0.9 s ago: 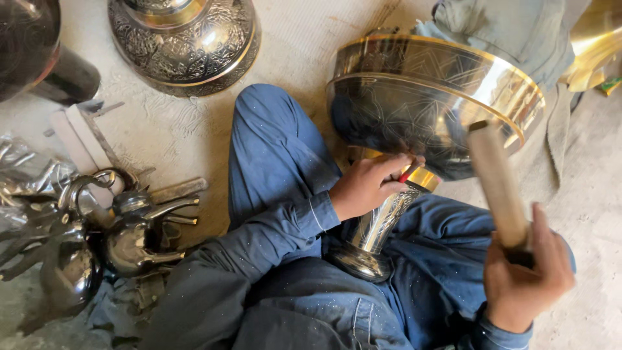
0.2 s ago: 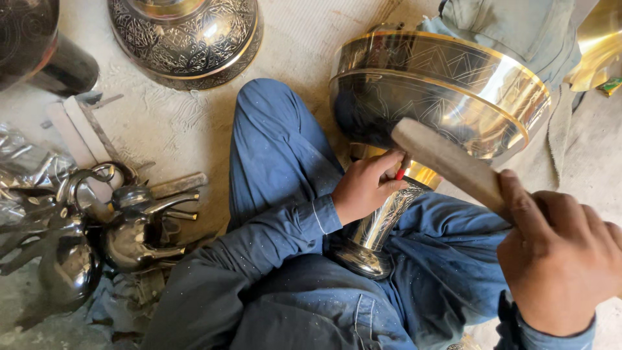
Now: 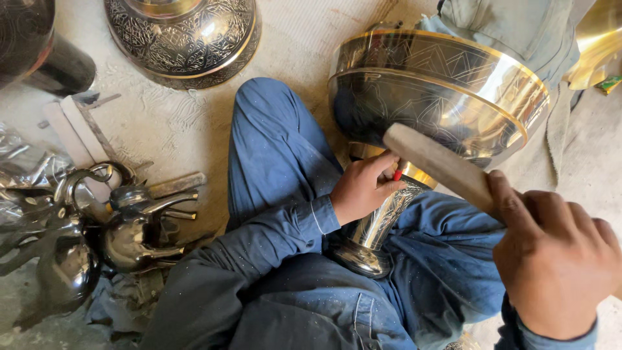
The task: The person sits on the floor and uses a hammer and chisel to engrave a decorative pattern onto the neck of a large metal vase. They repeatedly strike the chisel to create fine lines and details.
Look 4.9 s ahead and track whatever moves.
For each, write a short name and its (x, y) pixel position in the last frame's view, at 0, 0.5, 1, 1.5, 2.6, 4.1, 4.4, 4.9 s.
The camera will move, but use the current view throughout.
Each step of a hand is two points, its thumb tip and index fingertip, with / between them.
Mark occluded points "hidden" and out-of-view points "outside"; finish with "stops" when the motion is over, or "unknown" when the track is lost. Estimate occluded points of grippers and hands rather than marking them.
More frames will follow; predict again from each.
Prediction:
wooden striking stick: (482, 190) (488, 189) (483, 205) (500, 226) (497, 214) (463, 181) (478, 177) (504, 181)
small chisel with red band: (398, 173) (388, 177) (397, 181) (417, 188) (405, 177) (386, 179) (390, 181) (398, 174)
left hand: (402, 184)/(400, 151) (397, 191)/(387, 173) (400, 193)/(402, 162) (411, 201)/(430, 174) (401, 192)/(409, 162) (394, 195)/(385, 180) (395, 197)/(391, 181) (398, 189)/(404, 159)
right hand: (524, 215)/(509, 181) (519, 221)/(510, 182) (524, 233)/(510, 198) (516, 264)/(527, 227) (497, 238)/(525, 208) (507, 204)/(477, 167) (506, 213)/(489, 169) (524, 222)/(529, 176)

